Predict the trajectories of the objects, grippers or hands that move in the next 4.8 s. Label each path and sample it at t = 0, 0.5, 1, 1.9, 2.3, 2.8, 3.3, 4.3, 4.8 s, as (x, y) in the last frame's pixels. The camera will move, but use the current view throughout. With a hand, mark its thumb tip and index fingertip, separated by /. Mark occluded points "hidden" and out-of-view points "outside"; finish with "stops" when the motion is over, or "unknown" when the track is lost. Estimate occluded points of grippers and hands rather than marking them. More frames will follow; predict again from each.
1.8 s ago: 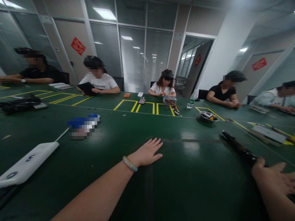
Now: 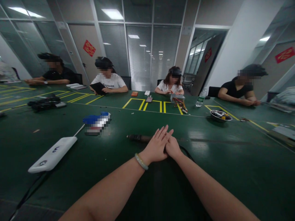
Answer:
left hand: (168, 151)/(173, 131) (170, 149)/(172, 140) (170, 150)/(171, 145) stops
right hand: (165, 137)/(161, 133) (210, 178)/(208, 170) (198, 138)/(194, 139) (179, 138)/(179, 140) (181, 146)/(181, 147) (176, 148)/(178, 148) (177, 147)/(179, 148) (175, 147)/(177, 148) (174, 145)/(175, 146)

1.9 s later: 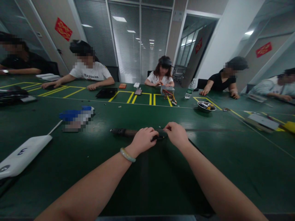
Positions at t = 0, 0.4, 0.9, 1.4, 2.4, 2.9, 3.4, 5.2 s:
right hand: (166, 130)/(166, 131) (168, 137)/(168, 138) (163, 139)/(165, 139) (164, 139)/(166, 139) (163, 138)/(164, 139) (162, 137)/(162, 137) (160, 137)/(160, 137) unknown

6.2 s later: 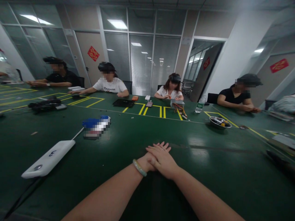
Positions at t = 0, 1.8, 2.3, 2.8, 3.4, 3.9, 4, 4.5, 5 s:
black electric screwdriver with cord: (286, 168) (286, 168) (286, 168) (260, 168) (161, 148) (156, 146) (156, 146) (152, 150) (154, 151)

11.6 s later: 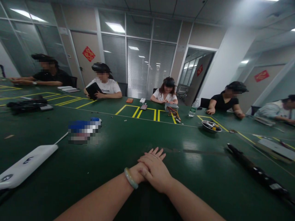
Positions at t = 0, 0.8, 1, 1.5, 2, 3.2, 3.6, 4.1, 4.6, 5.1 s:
black electric screwdriver with cord: (255, 171) (255, 171) (255, 171) (253, 167) (253, 168) (214, 155) (146, 152) (146, 154) (146, 157) (147, 156)
right hand: (140, 170)/(139, 162) (163, 159)/(161, 152) (205, 153)/(209, 149) (266, 178)/(277, 178) (265, 177)/(274, 179) (230, 163)/(230, 162) (164, 156)/(164, 152) (175, 167)/(174, 157) (175, 162)/(174, 160) (182, 175)/(182, 175)

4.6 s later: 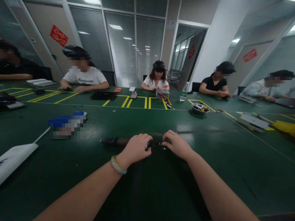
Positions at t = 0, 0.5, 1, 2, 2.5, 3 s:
right hand: (163, 144)/(163, 142) (170, 154)/(170, 154) (162, 142)/(161, 143) (159, 144)/(159, 144) (157, 143)/(156, 143) (157, 143)/(156, 144)

